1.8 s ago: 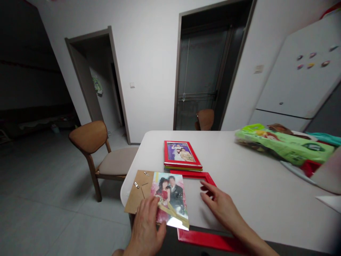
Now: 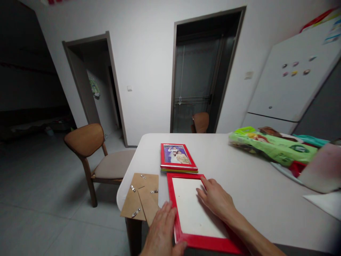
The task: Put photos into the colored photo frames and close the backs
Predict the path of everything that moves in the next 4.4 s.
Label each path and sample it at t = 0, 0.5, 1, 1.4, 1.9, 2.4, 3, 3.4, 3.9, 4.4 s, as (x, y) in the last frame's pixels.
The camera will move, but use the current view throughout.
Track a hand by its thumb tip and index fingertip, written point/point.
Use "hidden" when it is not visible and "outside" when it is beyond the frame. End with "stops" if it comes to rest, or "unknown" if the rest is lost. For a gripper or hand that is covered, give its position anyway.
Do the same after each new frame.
brown backing board with stand: (142, 197) (142, 198) (163, 193) (196, 205) (197, 201) stops
left hand: (180, 246)/(176, 209) (130, 220)/(135, 200) (157, 217)/(155, 196) (203, 242)/(194, 212) (208, 249)/(191, 209) (201, 255)/(190, 219) (201, 255)/(191, 223) outside/(187, 215) outside/(189, 222) (193, 254)/(184, 225)
right hand: (199, 188)/(200, 179) (150, 213)/(146, 197) (174, 213)/(165, 188) (221, 227)/(206, 204) (210, 216)/(203, 205) (207, 194)/(202, 194) (195, 188)/(192, 186) (182, 176)/(184, 179) (176, 194)/(175, 200) (196, 225)/(190, 229)

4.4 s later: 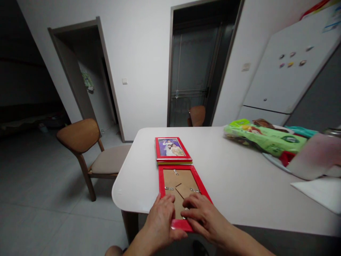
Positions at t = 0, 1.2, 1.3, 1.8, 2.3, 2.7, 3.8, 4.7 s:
large red photo frame: (184, 194) (230, 184) (241, 182) stops
photo of couple in red dress and suit: hidden (227, 181) (239, 180) (240, 181) stops
red photo frame: (172, 149) (172, 149) (172, 149) (172, 149) (171, 148) (169, 164) (180, 199) (178, 198)
purple family photo with cream paper backing: (172, 148) (172, 148) (172, 148) (172, 148) (171, 147) (169, 163) hidden hidden
left hand: (186, 241)/(178, 215) (229, 194)/(208, 170) (231, 196)/(214, 172) (232, 204)/(228, 189) unknown
right hand: (189, 215)/(182, 219) (242, 188)/(235, 176) (254, 181)/(245, 173) (257, 178)/(252, 175) (177, 163)/(174, 157) (172, 178)/(171, 170) (197, 192)/(190, 181) (160, 185)/(160, 189)

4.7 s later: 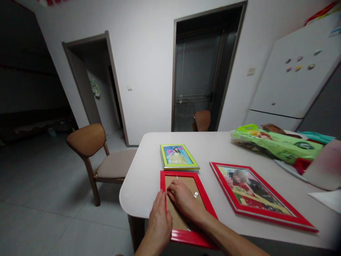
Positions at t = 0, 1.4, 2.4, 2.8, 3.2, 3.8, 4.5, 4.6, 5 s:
red photo frame: (185, 205) (185, 205) (190, 206) (196, 210) (197, 210) (197, 212) (203, 251) stops
purple family photo with cream paper backing: hidden hidden (189, 207) (192, 212) (164, 203) (164, 208) (162, 193) (158, 197) (205, 207)
brown backing board with stand: (185, 203) (183, 210) (140, 202) (123, 235) stops
left hand: (167, 213)/(165, 193) (166, 215)/(163, 193) (131, 199)/(128, 185) (206, 237)/(194, 198) (154, 200)/(152, 183) (148, 218)/(147, 200) (157, 208)/(160, 189) (156, 202)/(156, 186) (179, 219)/(173, 196)
right hand: (168, 191)/(167, 196) (191, 211)/(184, 196) (207, 199)/(205, 186) (208, 196)/(210, 181) (211, 195)/(211, 183) (211, 198)/(209, 191) (170, 186)/(166, 183) (172, 188)/(169, 185) (211, 193)/(200, 182)

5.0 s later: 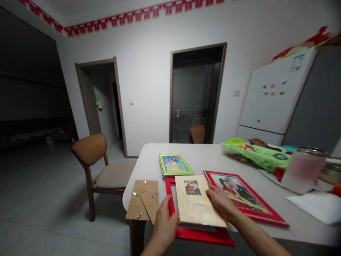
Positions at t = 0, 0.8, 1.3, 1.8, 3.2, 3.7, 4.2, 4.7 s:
purple family photo with cream paper backing: (197, 201) (189, 201) (187, 204) (243, 188) stops
brown backing board with stand: (144, 201) (144, 201) (144, 201) (147, 197) (183, 203) stops
left hand: (177, 213)/(172, 195) (184, 246)/(182, 215) (161, 236)/(163, 206) (142, 220)/(144, 202) (189, 238)/(181, 211) (186, 237)/(179, 210) (183, 244)/(178, 218) (183, 254)/(177, 216)
right hand: (203, 193)/(194, 184) (195, 191)/(192, 191) (184, 194)/(184, 191) (159, 213)/(155, 195) (198, 201)/(194, 199) (188, 227)/(184, 231) (171, 199)/(169, 205) (177, 186)/(178, 189)

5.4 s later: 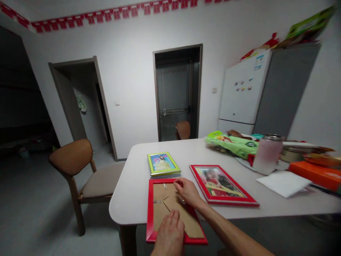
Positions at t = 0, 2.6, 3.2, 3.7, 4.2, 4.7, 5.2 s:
red photo frame: (173, 208) (222, 182) stops
lime green photo frame: (163, 164) (206, 201) (181, 206) (162, 209) stops
brown backing board with stand: hidden (185, 196) (174, 206) (170, 205) stops
left hand: (177, 236)/(183, 222) (184, 228)/(184, 211) (188, 239)/(195, 230) (159, 222)/(154, 204) (156, 222)/(154, 204) stops
right hand: (176, 182)/(175, 185) (194, 179)/(186, 173) (193, 206)/(188, 199) (183, 198)/(179, 197) (156, 203)/(157, 207) (170, 211)/(164, 211) (169, 206)/(165, 205)

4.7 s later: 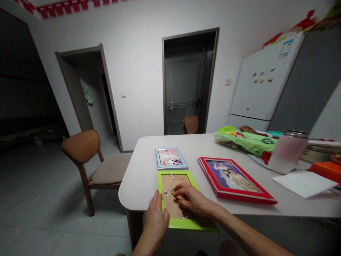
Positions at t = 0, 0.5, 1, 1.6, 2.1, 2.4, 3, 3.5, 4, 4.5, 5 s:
brown backing board with stand: (178, 196) (178, 196) (178, 196) (177, 196) (172, 193) (171, 194) (169, 196) (152, 188) (135, 193) (136, 196) (136, 196)
yellow dress photo with cream paper backing: hidden hidden hidden hidden hidden hidden hidden (173, 196) (173, 196) (177, 196) (175, 184)
left hand: (163, 211)/(161, 194) (163, 212)/(160, 194) (162, 212)/(160, 194) (162, 211)/(159, 193) (161, 192)/(162, 192) (160, 194)/(160, 197) (155, 192)/(155, 197) (141, 188)/(142, 190) (126, 194)/(124, 185) (183, 217)/(175, 199) (186, 202)/(187, 182)
right hand: (179, 201)/(173, 201) (178, 196)/(174, 195) (171, 178)/(169, 178) (184, 203)/(177, 191) (180, 196)/(174, 186) (180, 199)/(174, 190) (186, 190)/(183, 189) (180, 194)/(178, 193) (185, 195)/(180, 186) (195, 194)/(192, 179) (189, 180)/(188, 169)

